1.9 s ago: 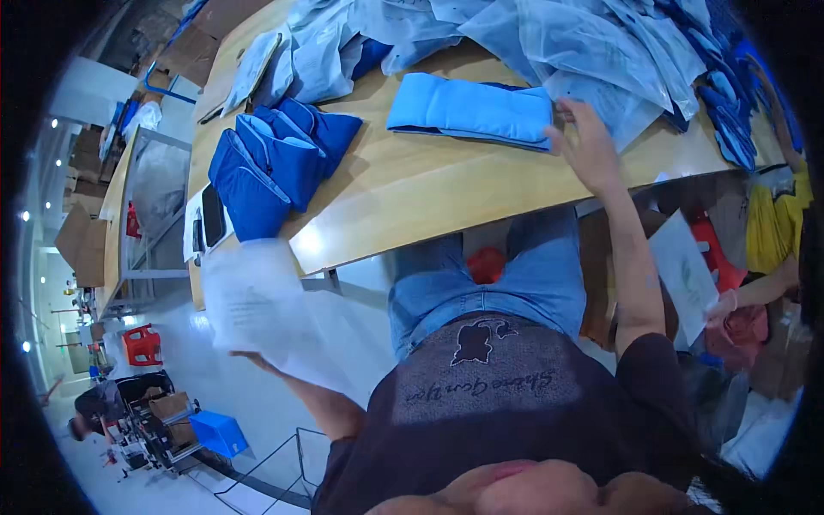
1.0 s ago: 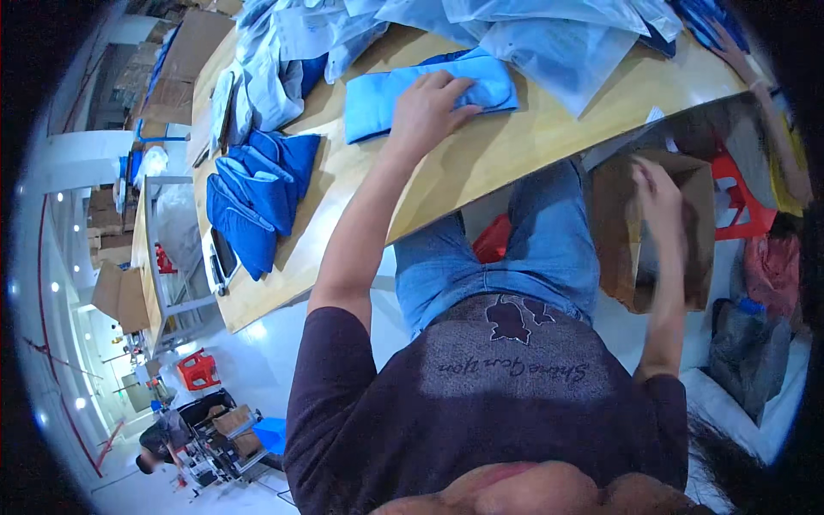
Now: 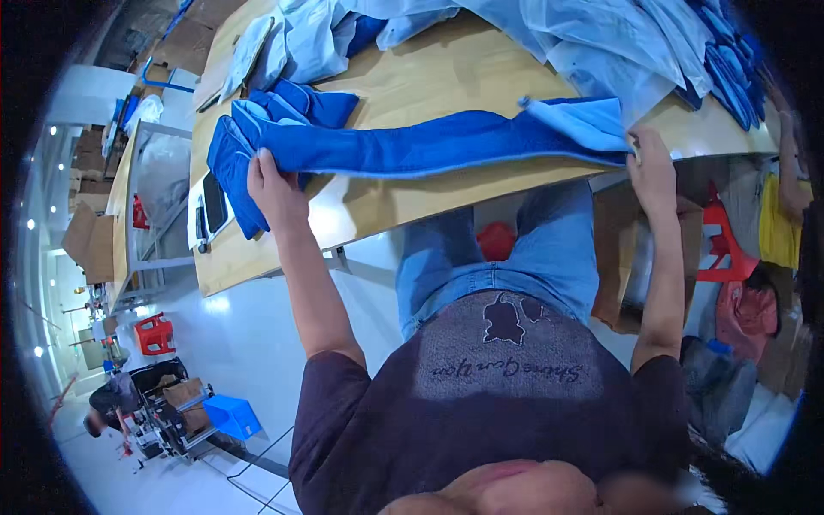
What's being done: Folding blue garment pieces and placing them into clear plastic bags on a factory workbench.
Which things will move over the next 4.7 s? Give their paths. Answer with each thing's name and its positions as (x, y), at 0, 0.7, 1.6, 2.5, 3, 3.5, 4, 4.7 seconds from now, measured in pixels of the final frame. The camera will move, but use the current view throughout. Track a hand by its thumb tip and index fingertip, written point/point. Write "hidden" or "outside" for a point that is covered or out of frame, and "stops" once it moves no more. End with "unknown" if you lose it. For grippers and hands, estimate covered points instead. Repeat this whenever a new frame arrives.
blue padded eye mask: (431, 144) (448, 180) (466, 121) (413, 139) (266, 164) (231, 173) (236, 179) (236, 179)
frosted plastic bag with blue-edged label: hidden hidden hidden hidden hidden (552, 13) (465, 21) (430, 174)
blue padded eye mask: hidden hidden hidden hidden hidden (552, 17) (459, 25) (420, 177)
left hand: (260, 149)/(269, 142) (220, 213)/(224, 205) (403, 112)/(384, 94) (365, 161)/(338, 146) (210, 178)/(183, 163) (286, 174)/(258, 158) (420, 174)/(396, 137) (352, 193)/(355, 187)
right hand: (632, 155)/(630, 137) (687, 91)/(678, 82) (611, 74)/(619, 70) (478, 84)/(486, 62) (323, 139)/(328, 106) (518, 49)/(512, 13) (546, 4)/outside (513, 146)/(501, 135)

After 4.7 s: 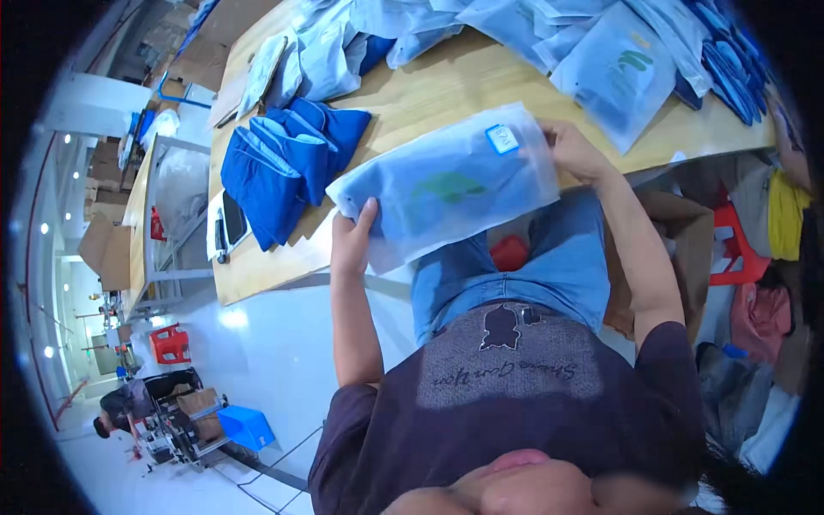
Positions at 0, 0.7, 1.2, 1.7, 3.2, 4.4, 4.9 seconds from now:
frosted plastic bag with blue-edged label: (444, 187) (293, 201) (686, 269) (662, 268) hidden hidden hidden
blue padded eye mask: (435, 191) (487, 101) (487, 101) (482, 99) (517, 146) (493, 140) (449, 141)
left hand: (371, 205)/(373, 200) (250, 293)/(268, 249) (593, 290)/(612, 275) (490, 116)/(498, 83) (459, 172)/(467, 135) (459, 167)/(460, 143) (389, 172)/(372, 164)
right hand: (523, 158)/(512, 148) (509, 194)/(493, 130) (672, 299)/(687, 270) (681, 244)/(684, 232) (668, 142)/(661, 137) (624, 86)/(623, 82) (475, 103)/(476, 89)

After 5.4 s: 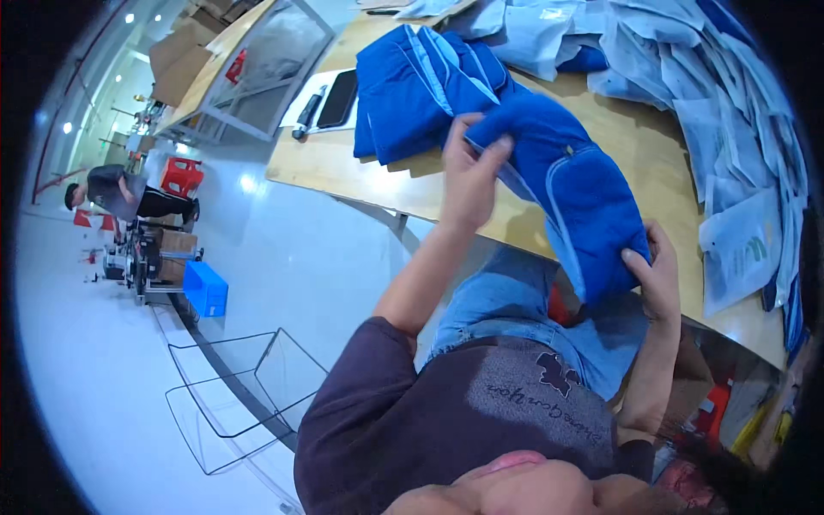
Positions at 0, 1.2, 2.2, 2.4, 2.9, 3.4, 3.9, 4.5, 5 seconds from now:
blue padded eye mask: (573, 180) (461, 106) stops
frosted plastic bag with tan label: (743, 247) (696, 208) (593, 210) (589, 222) (559, 207) (558, 209) (572, 218) (580, 225) (425, 157)
blue padded eye mask: (739, 252) (677, 219) (567, 205) (566, 213) (538, 196) (545, 200) (547, 208) (554, 208) (654, 193)
left hand: (504, 138)/(493, 123) (587, 215)/(599, 204) (579, 169)/(599, 149) (619, 194)/(619, 180) (625, 236)/(617, 239) (624, 246)/(619, 248) (638, 258)/(632, 259) (522, 193)/(509, 171) (344, 175)/(338, 164)
right hand: (624, 255)/(626, 230) (664, 275)/(677, 254) (657, 259)/(650, 249) (648, 253)/(641, 245) (636, 255)/(630, 248) (631, 260)/(629, 258) (650, 270)/(653, 257) (630, 237)/(627, 217) (696, 227)/(700, 216)

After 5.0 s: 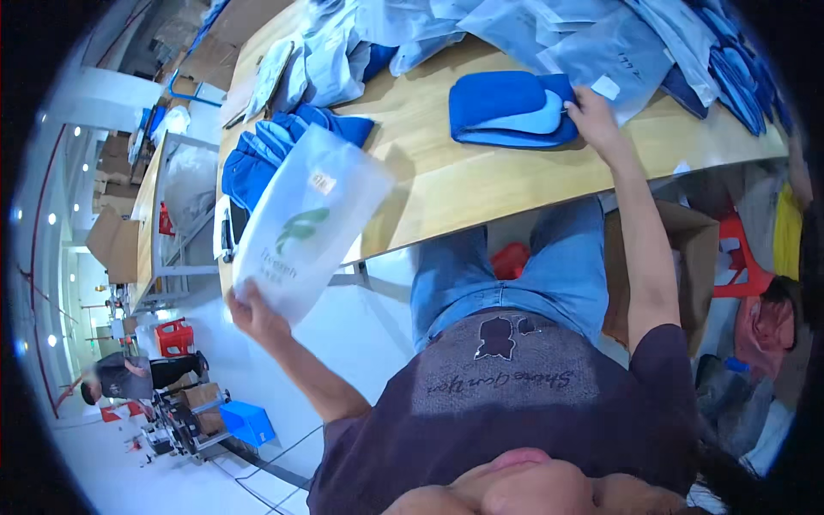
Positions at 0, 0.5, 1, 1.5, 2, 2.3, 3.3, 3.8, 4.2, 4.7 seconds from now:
frosted plastic bag with tan label: (309, 225) (523, 196) (671, 214) (662, 283) stops
blue padded eye mask: (511, 109) (481, 109) (481, 109) (508, 129) (458, 187) (479, 177) (483, 183) (479, 151) (504, 190) (476, 187)
left hand: (255, 278)/(248, 272) (513, 245)/(505, 222) (584, 207)/(599, 176) (473, 123)/(476, 99) (455, 183)/(447, 142) (468, 173)/(468, 133) (412, 173)/(369, 144) (437, 187)/(419, 157) (422, 174)/(414, 147) (426, 170)/(414, 149)
right hand: (565, 105)/(564, 92) (578, 243)/(560, 196) (667, 272)/(679, 261) (611, 197)/(616, 178) (488, 160)/(485, 137) (492, 154)/(493, 142) (570, 195)/(556, 156) (556, 154)/(561, 131) (489, 163)/(496, 145) (488, 155)/(491, 139)

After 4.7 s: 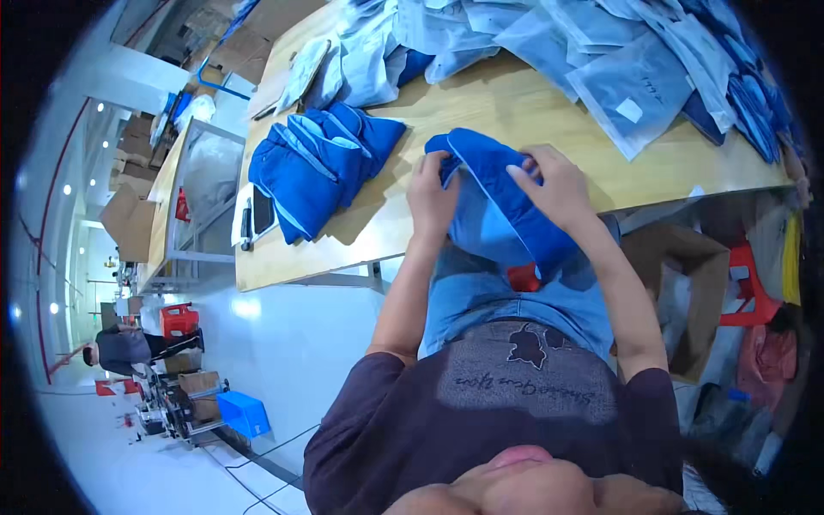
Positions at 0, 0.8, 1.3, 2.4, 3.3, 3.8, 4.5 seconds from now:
blue padded eye mask: (502, 200) (491, 137) (536, 167) (468, 177) (282, 177) (302, 166) (302, 166)
frosted plastic bag marked 1992: (631, 93) (631, 93) (631, 93) (631, 93) (631, 93) (622, 111) (582, 173)
blue padded eye mask: (633, 89) (633, 89) (633, 89) (633, 89) (633, 89) (623, 109) (581, 172)
left hand: (454, 178)/(445, 157) (285, 187)/(280, 179) (451, 175)/(453, 142) (445, 185)/(429, 180) (325, 172)/(300, 161) (400, 186)/(393, 172) (512, 205)/(509, 212)
right hand: (516, 168)/(519, 154) (707, 169)/(702, 164) (687, 174)/(683, 171) (518, 165)/(530, 136) (396, 130)/(392, 110) (587, 155)/(589, 145) (542, 218)/(544, 210)

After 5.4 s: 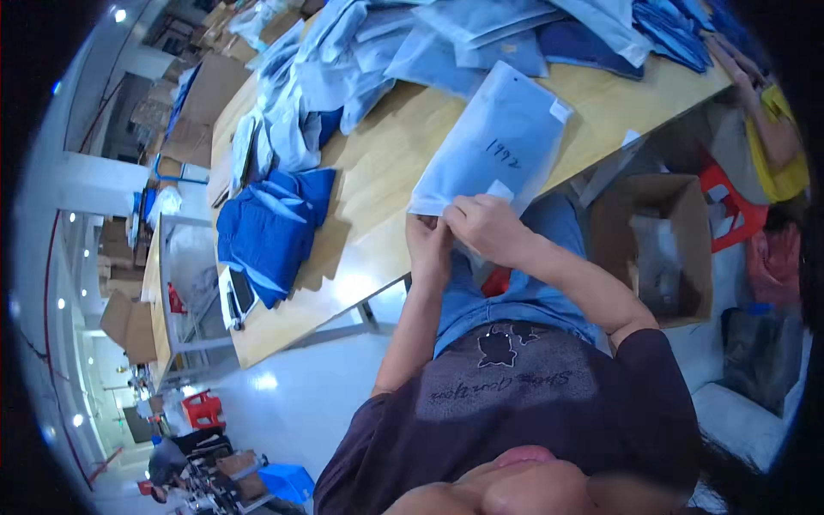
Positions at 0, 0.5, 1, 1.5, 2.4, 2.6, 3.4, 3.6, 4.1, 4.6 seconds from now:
frosted plastic bag marked 1992: (496, 148) (508, 154) (669, 226) (652, 251) stops
blue padded eye mask: (496, 148) (464, 180) (464, 216) (467, 219) (475, 168) (473, 164) (540, 146) (517, 152) (489, 158) (523, 149)
left hand: (453, 213)/(444, 202) (386, 212)/(381, 199) (374, 205)/(376, 195) (394, 207)/(390, 195) (423, 214)/(426, 204) (424, 215)/(426, 206) (457, 172)/(454, 160) (334, 189)/(340, 177) (316, 223)/(323, 206) (325, 217)/(333, 198)
right hand: (454, 221)/(459, 218) (590, 116)/(596, 124) (690, 243)/(692, 243) (534, 229)/(529, 220) (458, 181)/(455, 168) (535, 118)/(534, 117) (651, 122)/(647, 123) (654, 133)/(650, 131) (670, 149)/(659, 142) (684, 157)/(677, 152)

